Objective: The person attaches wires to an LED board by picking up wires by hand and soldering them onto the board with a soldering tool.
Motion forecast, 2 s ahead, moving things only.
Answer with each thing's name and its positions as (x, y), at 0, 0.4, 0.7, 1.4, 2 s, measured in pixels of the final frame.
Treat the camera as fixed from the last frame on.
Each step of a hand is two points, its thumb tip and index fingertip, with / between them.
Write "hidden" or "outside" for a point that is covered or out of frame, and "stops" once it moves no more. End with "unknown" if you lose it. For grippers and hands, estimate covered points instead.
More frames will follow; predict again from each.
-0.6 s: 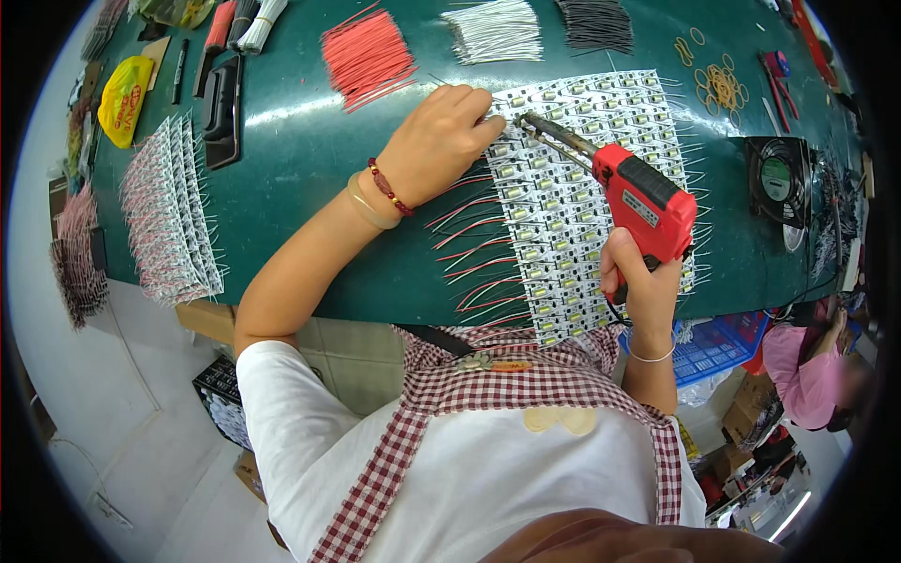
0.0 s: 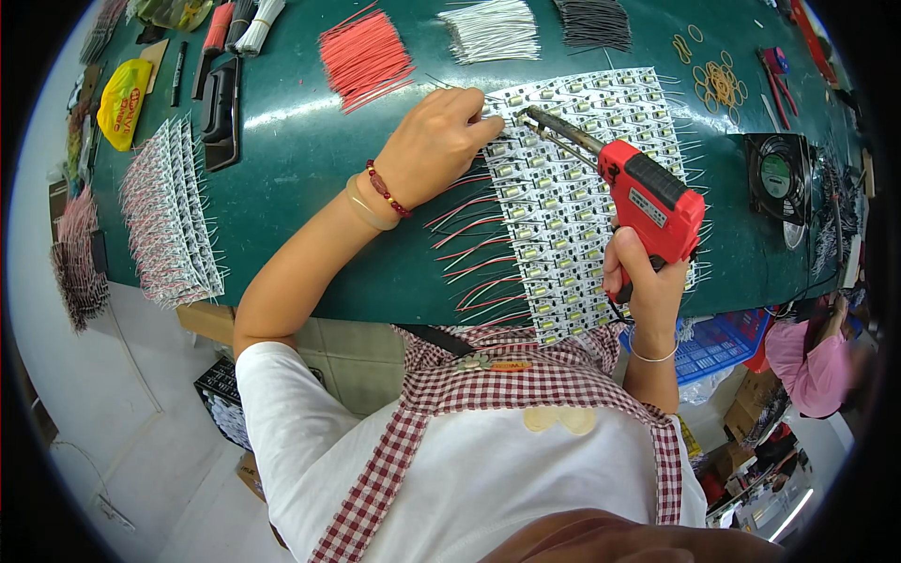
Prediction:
red soldering gun: (645, 193) (643, 195) (637, 196) (658, 224) (639, 229)
small bunch of thin black wires: (439, 83) (439, 82) (441, 83) (441, 82) (415, 127)
left hand: (477, 133)/(498, 125) (476, 130)/(494, 124) (479, 130)/(494, 125) (486, 138)/(503, 132) (489, 154)/(501, 146)
right hand: (615, 230)/(616, 232) (611, 229)/(615, 235) (608, 232)/(610, 236) (629, 259)/(624, 262) (611, 263)/(611, 251)

